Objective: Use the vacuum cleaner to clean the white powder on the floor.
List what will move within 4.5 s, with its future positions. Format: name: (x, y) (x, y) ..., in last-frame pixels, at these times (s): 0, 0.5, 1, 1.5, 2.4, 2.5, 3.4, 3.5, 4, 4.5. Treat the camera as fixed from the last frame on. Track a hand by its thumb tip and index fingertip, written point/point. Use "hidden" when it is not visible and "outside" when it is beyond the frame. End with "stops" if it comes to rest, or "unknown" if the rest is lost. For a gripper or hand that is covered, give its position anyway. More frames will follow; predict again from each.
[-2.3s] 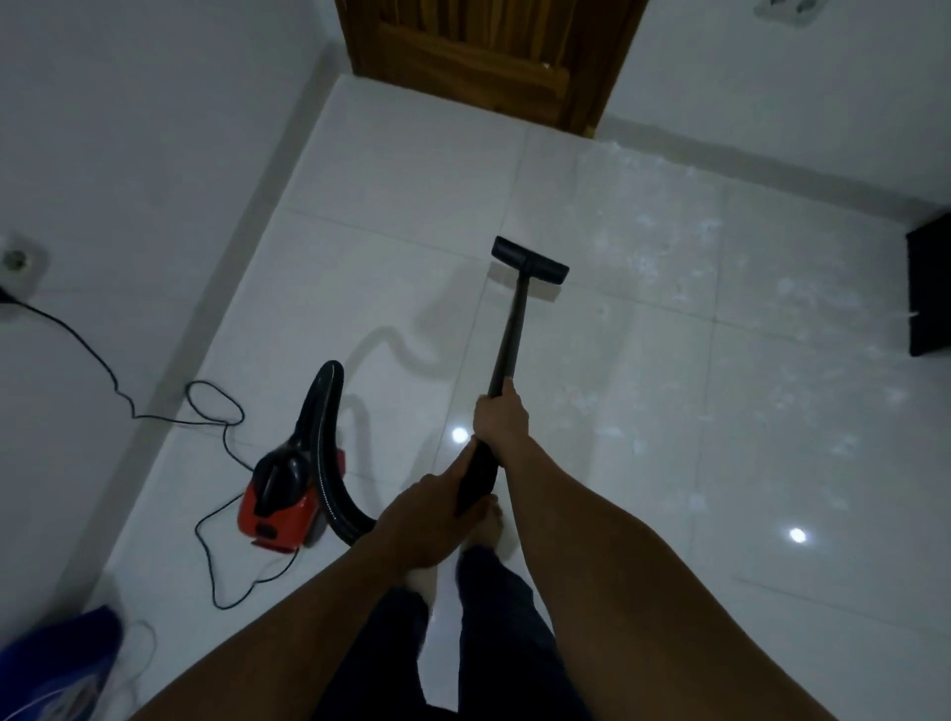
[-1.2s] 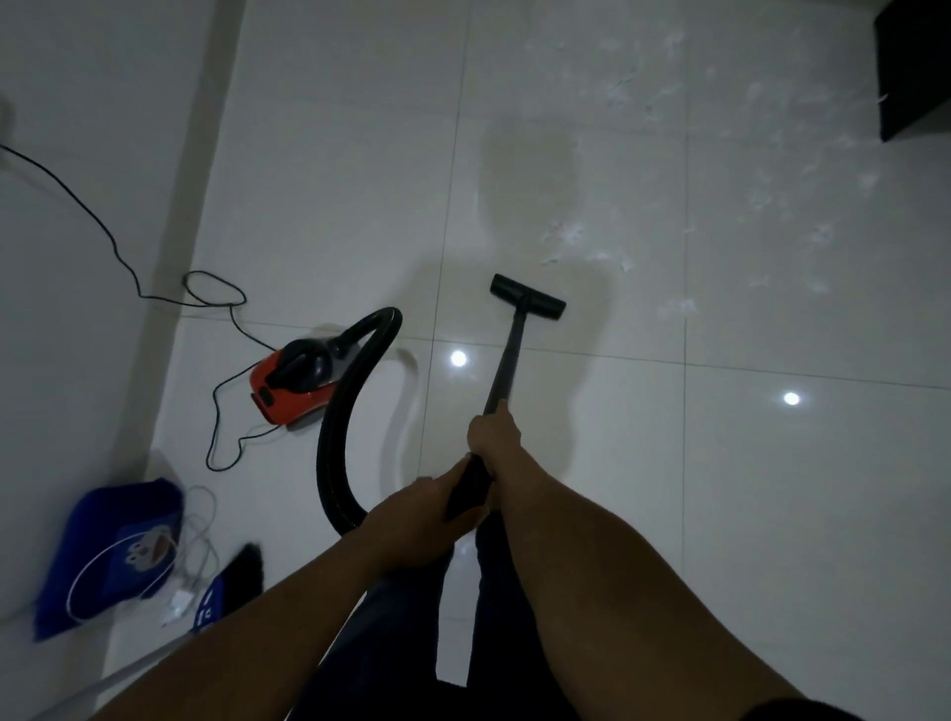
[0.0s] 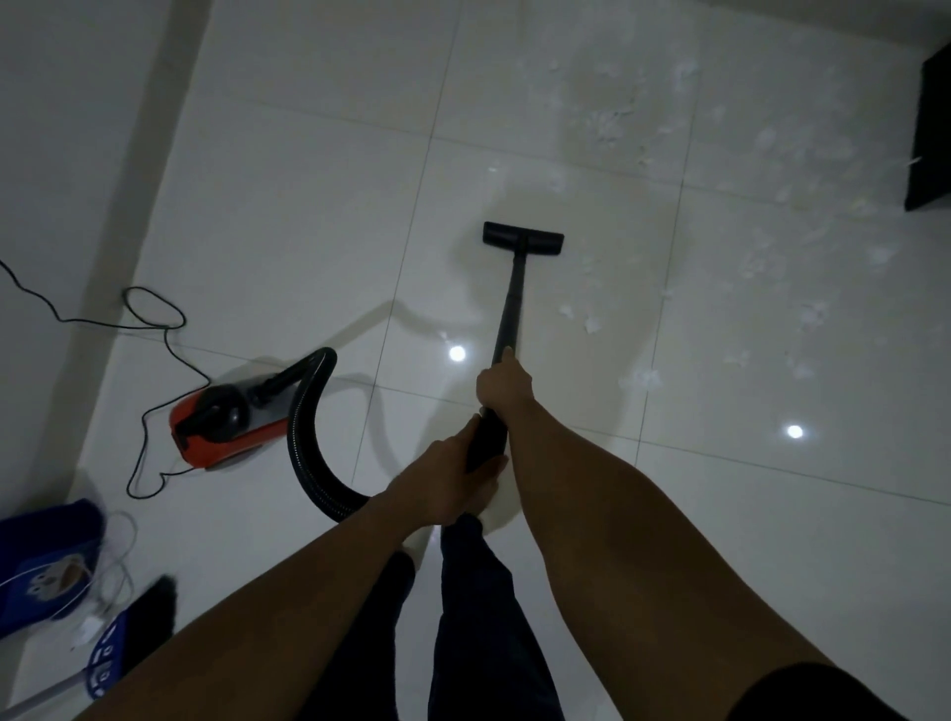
black vacuum wand with floor nozzle: (510, 320) (536, 277) (483, 164) (461, 101) outside outside outside outside outside outside
red and black vacuum canister: (233, 418) (224, 386) (194, 312) (179, 262) (267, 66) (269, 52) hidden hidden hidden hidden
left hand: (501, 457)/(492, 416) (510, 400)/(500, 372) (463, 263)/(466, 244) (434, 178)/(441, 173) outside outside outside outside outside outside
right hand: (492, 375)/(509, 351) (512, 333)/(534, 314) (469, 236)/(494, 217) (450, 176)/(478, 161) (498, 26)/(518, 13) (499, 12)/(518, 0) outside outside outside outside

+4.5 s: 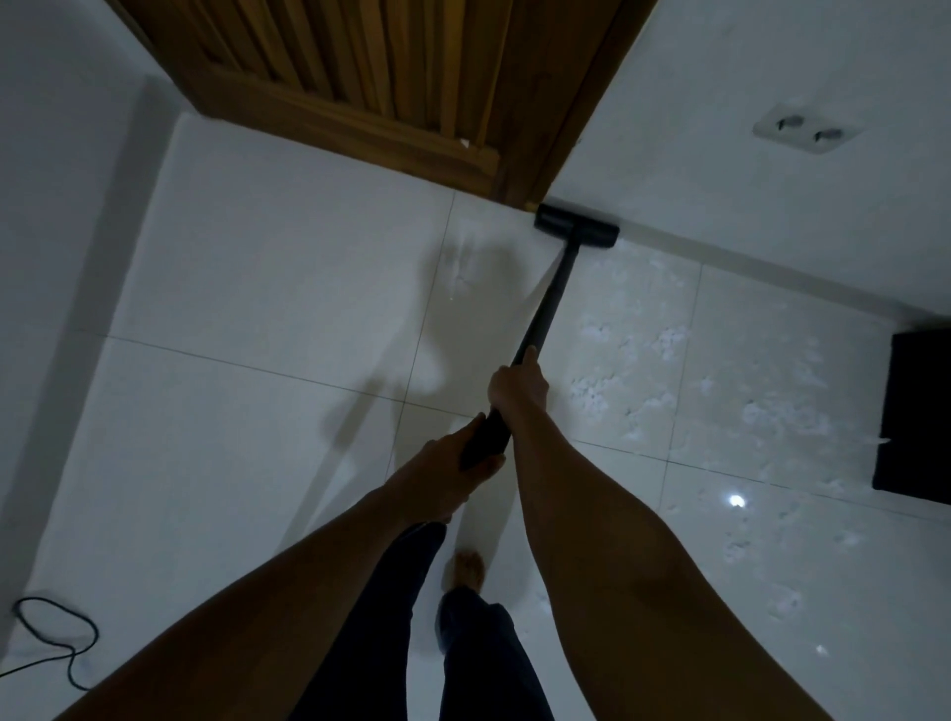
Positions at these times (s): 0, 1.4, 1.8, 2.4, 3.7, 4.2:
black vacuum wand with floor nozzle: (547, 308) outside outside outside outside outside
left hand: (503, 449)/(497, 410) outside outside outside outside outside
right hand: (510, 376)/(539, 344) outside outside outside outside outside

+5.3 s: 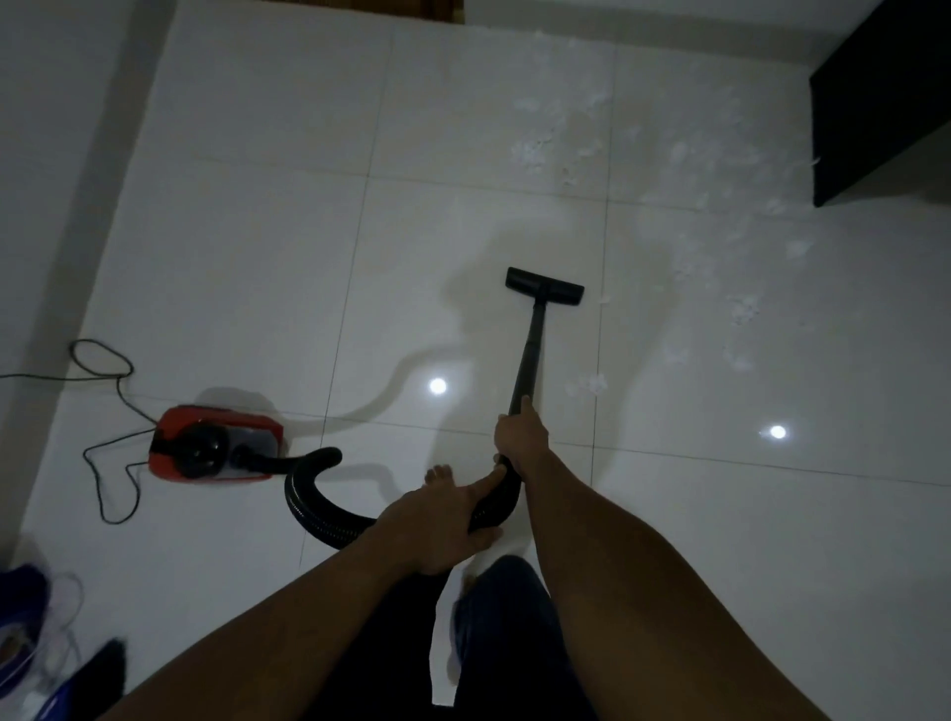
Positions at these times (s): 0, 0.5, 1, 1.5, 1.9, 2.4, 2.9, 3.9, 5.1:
black vacuum wand with floor nozzle: (529, 358) (562, 243) (555, 152) (527, 93) (512, 44) outside outside outside outside
red and black vacuum canister: (215, 444) (266, 356) (309, 269) (273, 228) (243, 180) (265, 113) (325, 23) outside (266, 141)
left hand: (507, 532)/(507, 454) (553, 380)/(546, 325) (568, 266)/(556, 218) (527, 176)/(501, 181) (489, 125)/(486, 98) (501, 72)/(495, 49) outside outside (470, 91)/(474, 43)
right hand: (504, 422)/(521, 403) (534, 317)/(554, 298) (532, 234)/(546, 213) (507, 172)/(522, 158) (494, 120)/(511, 118) (501, 75)/(509, 73) (509, 10)/(524, 2) outside (478, 89)/(501, 83)

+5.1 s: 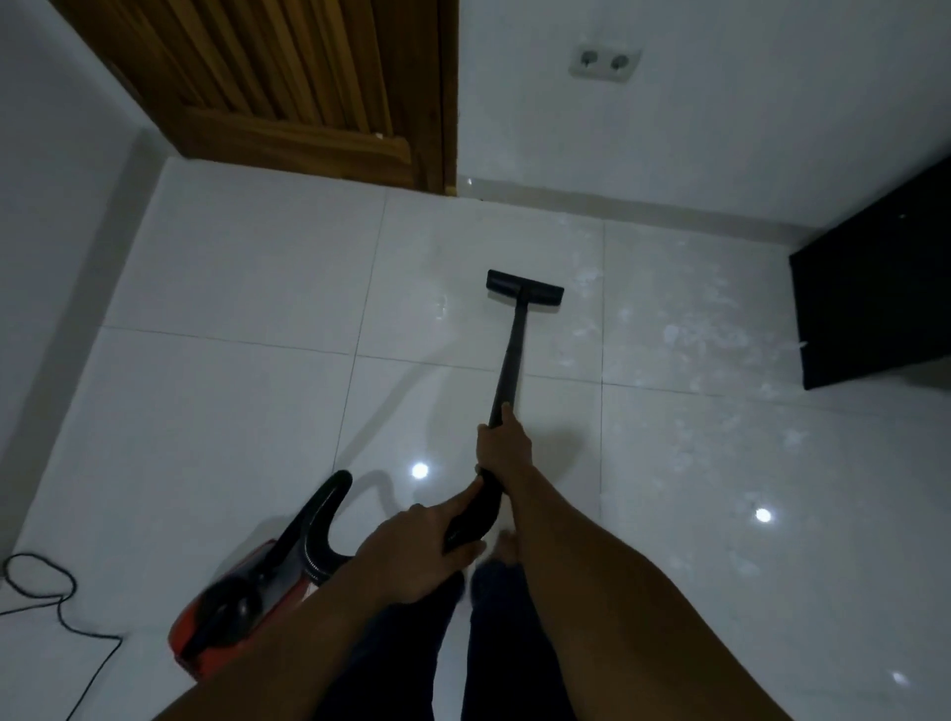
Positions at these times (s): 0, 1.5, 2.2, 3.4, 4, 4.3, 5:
black vacuum wand with floor nozzle: (513, 360) outside outside outside (727, 567) (690, 470) (655, 330)
red and black vacuum canister: (238, 611) outside outside outside outside (442, 708) (429, 560)
left hand: (483, 541)/(487, 467) outside outside outside outside/(768, 718) (753, 663)/(702, 607) (695, 464)/(662, 418)
right hand: (484, 427)/(506, 403) outside outside outside (687, 627)/(691, 581) (660, 530)/(666, 494) (622, 391)/(633, 369)

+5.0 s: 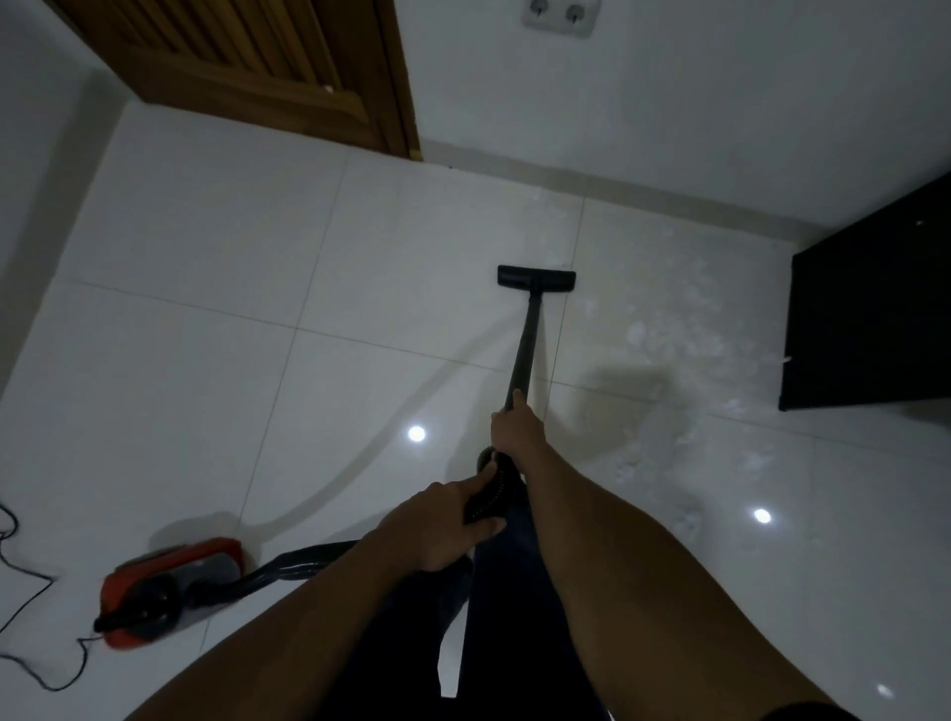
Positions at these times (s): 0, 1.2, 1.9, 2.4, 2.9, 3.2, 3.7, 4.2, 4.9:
black vacuum wand with floor nozzle: (526, 349) (545, 170) (490, 362) (498, 530) outside outside outside outside outside
red and black vacuum canister: (171, 593) (293, 362) (180, 565) (148, 718) outside outside outside outside outside
left hand: (505, 519)/(498, 456) (525, 288)/(521, 232) (465, 521)/(466, 452) outside/(450, 661) outside outside outside outside outside
right hand: (493, 411)/(519, 386) (508, 254)/(533, 236) (462, 416)/(484, 393) (467, 568)/(500, 529) outside outside outside outside outside

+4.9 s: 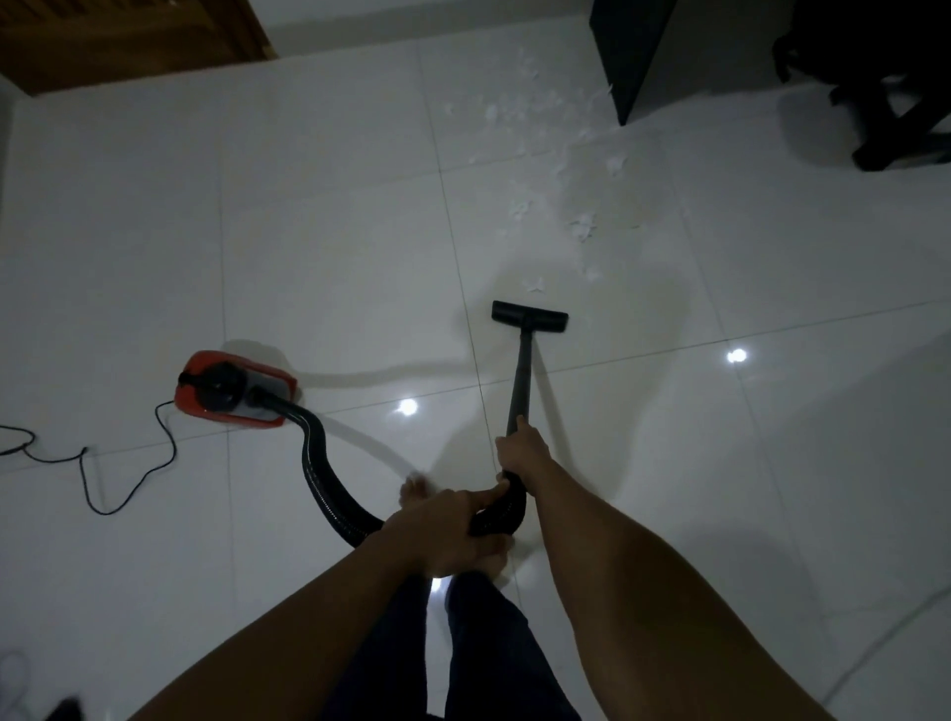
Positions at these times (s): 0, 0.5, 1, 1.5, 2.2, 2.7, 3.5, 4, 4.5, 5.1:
black vacuum wand with floor nozzle: (522, 382) (519, 311) (485, 256) (516, 192) (536, 112) (509, 74) outside outside outside outside
red and black vacuum canister: (235, 388) (239, 331) (228, 289) (283, 226) (343, 152) (321, 120) (247, 38) outside outside outside
left hand: (513, 536)/(509, 485) (524, 438)/(509, 394) (493, 366)/(482, 326) (538, 287)/(519, 262) (583, 180)/(558, 163) (552, 129)/(540, 135) (443, 18)/(435, 17) outside outside outside
right hand: (503, 439)/(524, 413) (498, 378)/(522, 355) (471, 328)/(493, 304) (514, 272)/(521, 247) (539, 195)/(537, 169) (516, 155)/(516, 131) (438, 68)/(444, 50) (437, 2)/outside outside outside

